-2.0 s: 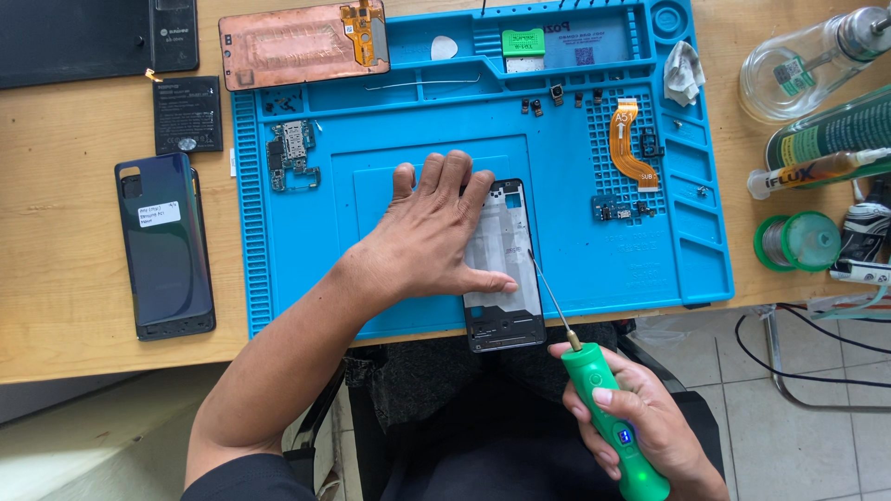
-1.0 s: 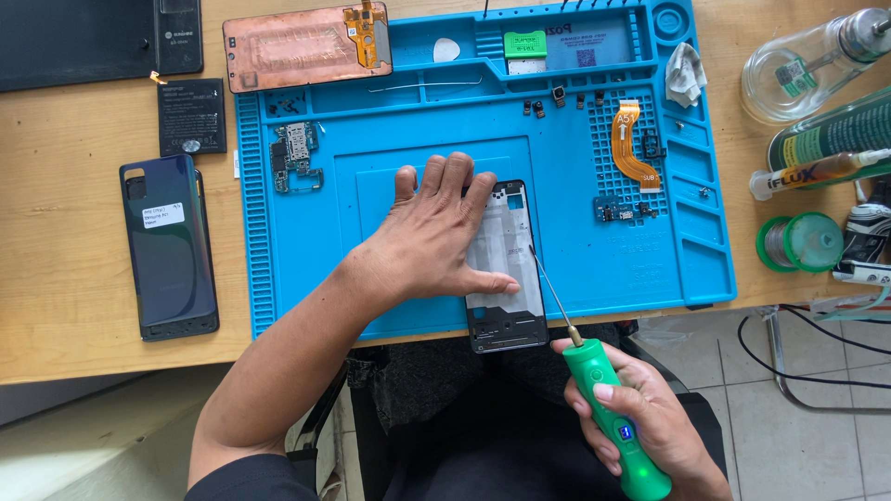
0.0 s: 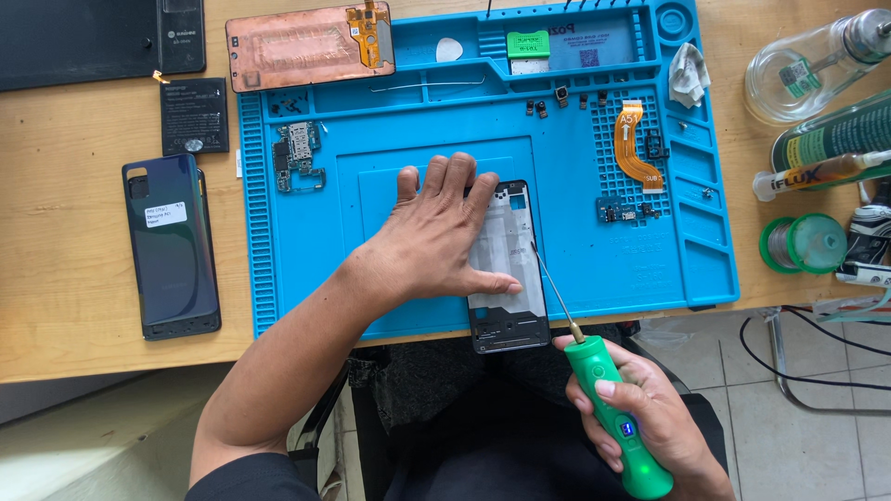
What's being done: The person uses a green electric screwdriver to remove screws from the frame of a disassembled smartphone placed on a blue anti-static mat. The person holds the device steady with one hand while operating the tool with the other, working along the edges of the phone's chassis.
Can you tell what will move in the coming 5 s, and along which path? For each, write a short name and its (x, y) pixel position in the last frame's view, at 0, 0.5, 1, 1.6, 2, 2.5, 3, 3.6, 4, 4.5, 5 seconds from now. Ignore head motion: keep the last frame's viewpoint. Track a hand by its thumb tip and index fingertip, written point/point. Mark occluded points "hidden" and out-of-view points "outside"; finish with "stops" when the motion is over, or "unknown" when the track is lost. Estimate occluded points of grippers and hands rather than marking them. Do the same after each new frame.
green electric screwdriver: (601, 380) (601, 378) (600, 376) (600, 377) (600, 377) (602, 382) (605, 400) (604, 400) stops
black and silver phone chassis: (503, 266) (503, 266) (503, 265) (502, 268) (501, 270) (506, 298) (501, 292) stops
left hand: (520, 295)/(490, 193) (519, 295)/(488, 193) (519, 295)/(489, 191) (519, 299)/(486, 194) (516, 301)/(487, 196) (520, 329)/(496, 225) (519, 316)/(486, 221) (516, 321)/(484, 223) (518, 315)/(488, 203) (508, 307)/(500, 236) (507, 307)/(496, 237)
right hand: (592, 382)/(556, 341) (593, 382)/(557, 340) (592, 378)/(556, 339) (591, 380)/(556, 341) (591, 380)/(555, 339) (592, 383)/(558, 343) (594, 405)/(558, 359) (593, 402)/(557, 360) (592, 400)/(556, 358) stops

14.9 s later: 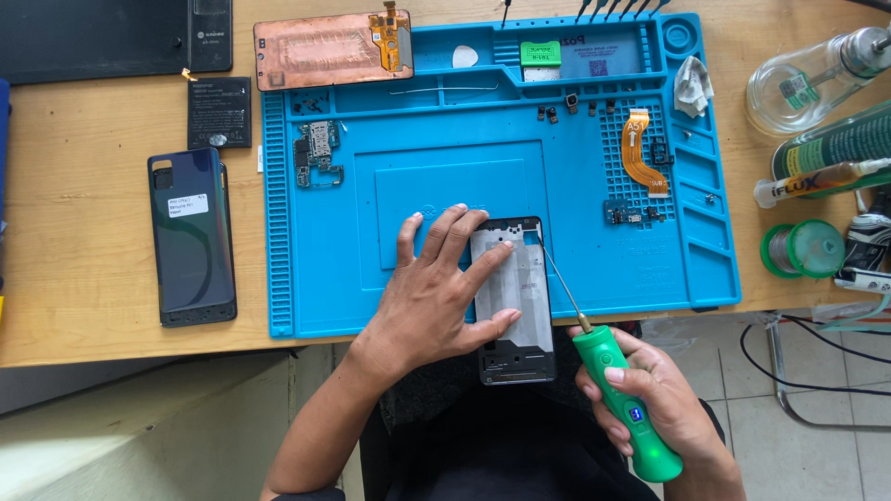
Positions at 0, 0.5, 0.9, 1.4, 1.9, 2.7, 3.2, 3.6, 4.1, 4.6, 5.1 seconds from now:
left hand: (517, 319)/(506, 247) (518, 320)/(507, 247) (518, 321)/(507, 248) (517, 323)/(506, 249) (518, 323)/(505, 251) (518, 328)/(507, 253) (519, 332)/(510, 258) stops

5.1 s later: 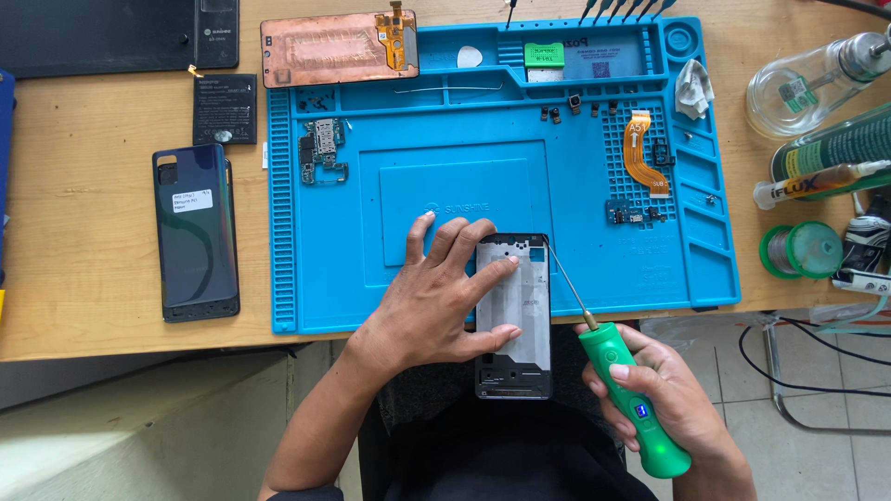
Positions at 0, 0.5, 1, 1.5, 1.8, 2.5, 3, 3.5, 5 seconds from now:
green electric screwdriver: (615, 365) (628, 365) (636, 364) (648, 362) (655, 360) (678, 354) (696, 342) (681, 356) (628, 429)
black and silver phone chassis: (512, 316) (512, 319) (509, 319) (506, 320) (505, 320) (505, 323) (505, 318) (502, 246) (502, 231)
left hand: (518, 335)/(512, 261) (515, 335)/(514, 265) (511, 335)/(515, 269) (506, 336)/(517, 272) (505, 335)/(518, 272) (504, 339)/(519, 273) (509, 332)/(510, 262) (503, 259)/(471, 193) (498, 311)/(517, 303)
right hand: (608, 370)/(578, 332) (621, 370)/(593, 335) (627, 371)/(600, 337) (636, 375)/(612, 333) (638, 374)/(614, 334) (657, 371)/(640, 325) (675, 353)/(658, 303) (683, 375)/(644, 322) (635, 421)/(562, 399)

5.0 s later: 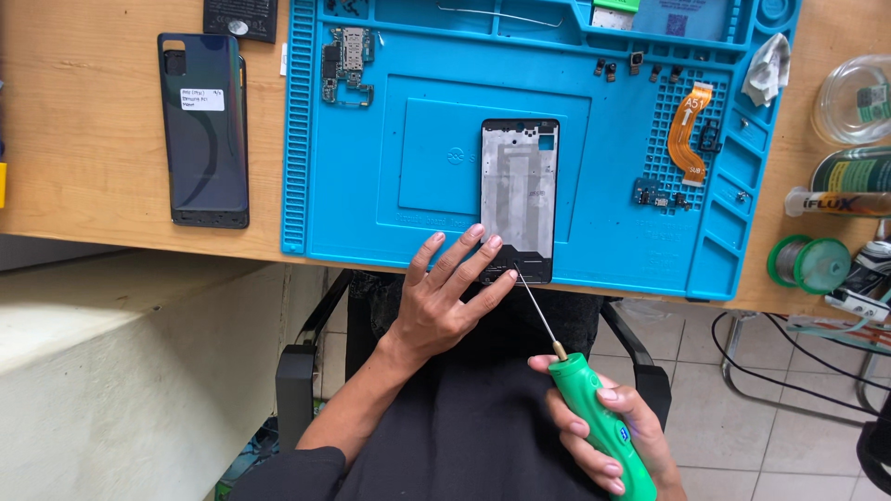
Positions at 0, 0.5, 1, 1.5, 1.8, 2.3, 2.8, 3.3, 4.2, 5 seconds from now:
green electric screwdriver: (589, 398) (585, 399) (586, 396) (590, 395) (601, 390) (615, 378) (626, 369) (636, 352) (633, 361) (551, 367)
black and silver phone chassis: (517, 199) (516, 201) (517, 201) (516, 200) (515, 201) (517, 201) (516, 201) (518, 200) (521, 201) (547, 207)
left hand: (496, 277)/(516, 274) (497, 276)/(515, 275) (497, 277)/(515, 274) (495, 274)/(517, 275) (494, 277)/(519, 274) (494, 279)/(518, 273) (494, 279)/(519, 274) (493, 278)/(518, 275) (565, 288)/(499, 240) (496, 276)/(480, 251)
right hand: (597, 394)/(536, 360) (589, 396)/(538, 360) (586, 393)/(538, 358) (585, 394)/(540, 360) (594, 390)/(552, 353) (605, 384)/(566, 346) (613, 377)/(582, 347) (620, 372)/(594, 332) (614, 372)/(592, 327) (540, 370)/(511, 331)

